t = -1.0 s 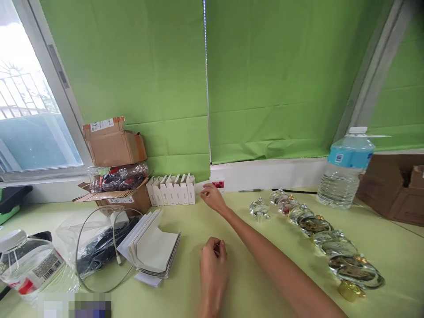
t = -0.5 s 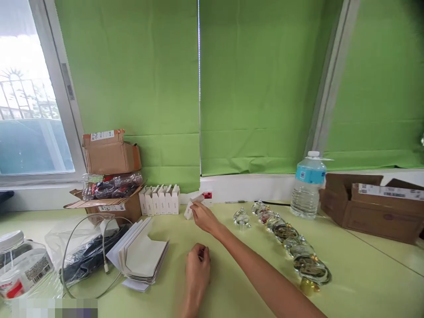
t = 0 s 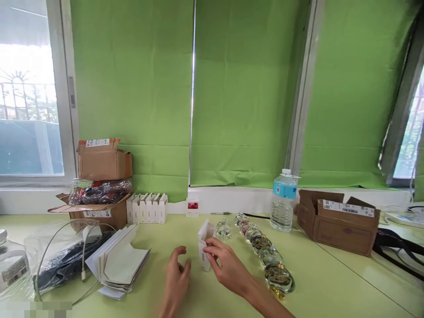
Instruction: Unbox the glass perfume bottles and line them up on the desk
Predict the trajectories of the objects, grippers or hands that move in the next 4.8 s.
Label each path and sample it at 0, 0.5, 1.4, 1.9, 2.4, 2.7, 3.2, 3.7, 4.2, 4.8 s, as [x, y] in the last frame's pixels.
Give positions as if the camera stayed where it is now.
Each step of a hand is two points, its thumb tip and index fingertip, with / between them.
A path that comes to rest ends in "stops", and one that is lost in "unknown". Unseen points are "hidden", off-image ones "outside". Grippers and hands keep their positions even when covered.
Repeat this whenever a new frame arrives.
white perfume box with green picture: [205, 246] [202, 254] [201, 250] [201, 250] [201, 250] [201, 250] hidden hidden hidden [203, 255]
white folded cardboard insert: [123, 261] [123, 261] [123, 261] [121, 251] [131, 238] [167, 236] [195, 247] [202, 253] [208, 257] [221, 228]
left hand: [191, 259]/[187, 251] [207, 271]/[198, 254] [152, 248]/[151, 243] [143, 260]/[139, 268] [141, 241]/[141, 245] [187, 255]/[189, 251] [228, 295]/[229, 279] [199, 251]/[198, 240] [199, 252]/[199, 246] [202, 256]/[195, 236]
right hand: [209, 253]/[204, 261] [208, 267]/[197, 259] [218, 297]/[229, 304] [210, 295]/[215, 306] [204, 293]/[213, 304] [202, 259]/[194, 247] [213, 243]/[213, 252] [215, 239]/[216, 249] [214, 248]/[213, 253] [231, 224]/[228, 226]

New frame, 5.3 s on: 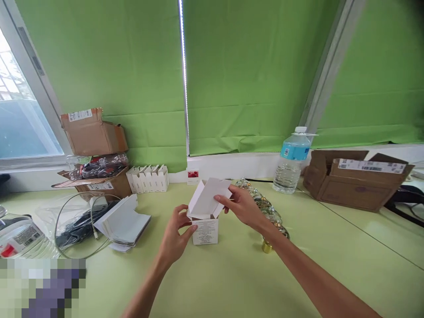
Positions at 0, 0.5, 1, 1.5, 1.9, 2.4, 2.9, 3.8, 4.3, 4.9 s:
white perfume box with green picture: [205, 230] [206, 229] [207, 230] [207, 230] [206, 229] [207, 228] [204, 224] [180, 209] stops
white folded cardboard insert: [209, 199] [210, 200] [210, 205] [208, 209] [203, 212] [206, 210] hidden hidden hidden hidden
round glass perfume bottle: [222, 193] [222, 193] [222, 193] [222, 193] [222, 193] [222, 193] [222, 193] [224, 192] [222, 192] [191, 220]
left hand: [197, 224]/[191, 209] [198, 225]/[195, 212] [198, 227]/[195, 212] [198, 227]/[193, 207] [197, 227]/[191, 206] [197, 227]/[192, 215] [200, 232]/[188, 207] [179, 216]/[176, 218] [206, 246]/[206, 253] [203, 231]/[194, 222]
right hand: [218, 196]/[215, 194] [219, 197]/[216, 184] [219, 197]/[214, 193] [218, 200]/[213, 198] [215, 216]/[211, 222] [221, 213]/[216, 210] [234, 196]/[229, 199] [219, 196]/[228, 186] [219, 196]/[225, 189] [190, 233]/[196, 216]

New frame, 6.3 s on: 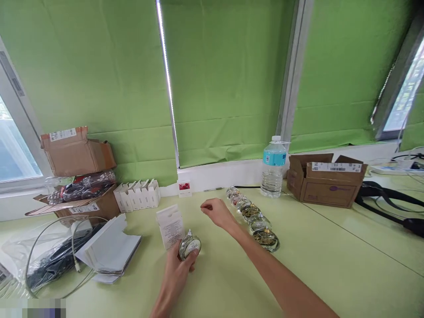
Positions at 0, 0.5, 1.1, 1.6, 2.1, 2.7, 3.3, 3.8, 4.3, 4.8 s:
round glass perfume bottle: [189, 247] [189, 247] [190, 251] [192, 250] [192, 250] [192, 252] [191, 252] [190, 252] [192, 244] [199, 213]
small silver spray nozzle: [202, 208] [187, 231] [188, 234] [193, 232] [193, 233] [193, 235] hidden hidden hidden hidden
silver perfume cap: [217, 209] [217, 209] [217, 209] [213, 211] [209, 213] [194, 224] [192, 230] [187, 230] [193, 226] [203, 200]
left hand: [198, 250]/[194, 251] [198, 249]/[192, 255] [199, 250]/[193, 258] [202, 252]/[196, 256] [202, 252]/[197, 254] [202, 253]/[196, 257] [200, 252]/[197, 255] [197, 250]/[196, 249] [194, 247]/[190, 241] [169, 235]/[160, 224]
right hand: [205, 209]/[202, 212] [188, 230]/[185, 234] [184, 233]/[185, 232] [208, 213]/[205, 210] [211, 215]/[206, 214] [194, 229]/[192, 230] [193, 229]/[191, 230] [189, 234]/[185, 225] [195, 241]/[195, 240] [202, 212]/[205, 210]

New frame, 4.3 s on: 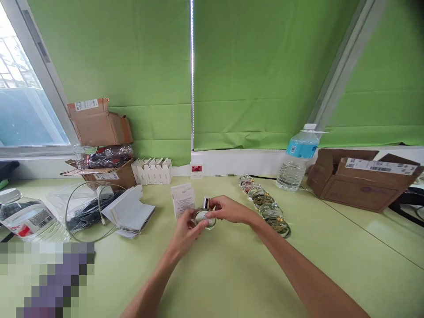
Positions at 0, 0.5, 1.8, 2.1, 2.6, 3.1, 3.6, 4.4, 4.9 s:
white perfume box with green picture: [184, 201] [183, 200] [198, 211] [199, 211] [201, 208] stops
round glass perfume bottle: [205, 218] [215, 192] [202, 211] [201, 212] hidden hidden hidden hidden hidden
silver perfume cap: [207, 203] [219, 181] [203, 205] [203, 208] hidden hidden hidden hidden hidden
left hand: [206, 222]/[202, 216] [182, 208]/[173, 198] [199, 219]/[199, 209] [198, 219]/[199, 209] [200, 219]/[198, 208] [201, 218]/[197, 203] [198, 212]/[197, 202] [197, 217]/[191, 199] [200, 219]/[197, 201]
right hand: [208, 217]/[207, 216] [217, 191]/[220, 191] [199, 213]/[203, 209] [199, 215]/[203, 213] [202, 217]/[200, 212] [213, 204]/[205, 206] [214, 196]/[206, 193] [211, 200]/[204, 201] [212, 197]/[207, 193]

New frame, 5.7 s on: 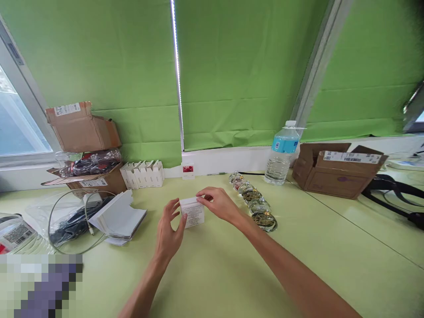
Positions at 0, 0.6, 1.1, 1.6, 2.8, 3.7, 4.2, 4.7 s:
white perfume box with green picture: [192, 213] [193, 213] [196, 212] [194, 212] [192, 208] [200, 170] stops
left hand: [185, 216]/[179, 200] [183, 215]/[186, 202] [188, 202]/[189, 203] [187, 211]/[188, 210] [190, 213]/[185, 205] [184, 210]/[186, 212] [196, 216]/[197, 229] [211, 226]/[215, 232]
right hand: [199, 200]/[195, 199] [199, 202]/[196, 204] [201, 199]/[199, 202] [199, 203]/[201, 207] [197, 214]/[196, 203] [201, 172]/[204, 170] [185, 177]/[185, 175] [178, 184]/[177, 185]

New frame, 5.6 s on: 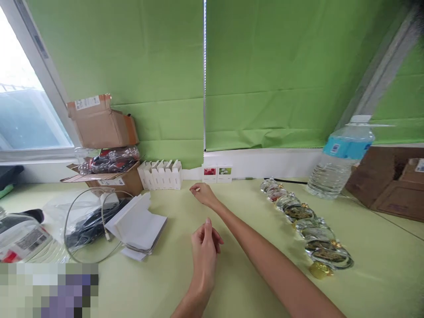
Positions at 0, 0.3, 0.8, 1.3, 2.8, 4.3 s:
white perfume box: [177, 175] [177, 175] [185, 180] [218, 205] [233, 227] [233, 227]
left hand: [211, 220]/[220, 243] [200, 217]/[210, 238] [200, 215]/[205, 233] [218, 225]/[202, 211] [186, 218]/[187, 212] [142, 215]/[140, 203]
right hand: [191, 190]/[190, 191] [175, 184]/[174, 177] [182, 189]/[178, 185] [222, 203]/[214, 195] [236, 262]/[234, 272] [236, 262]/[235, 272]

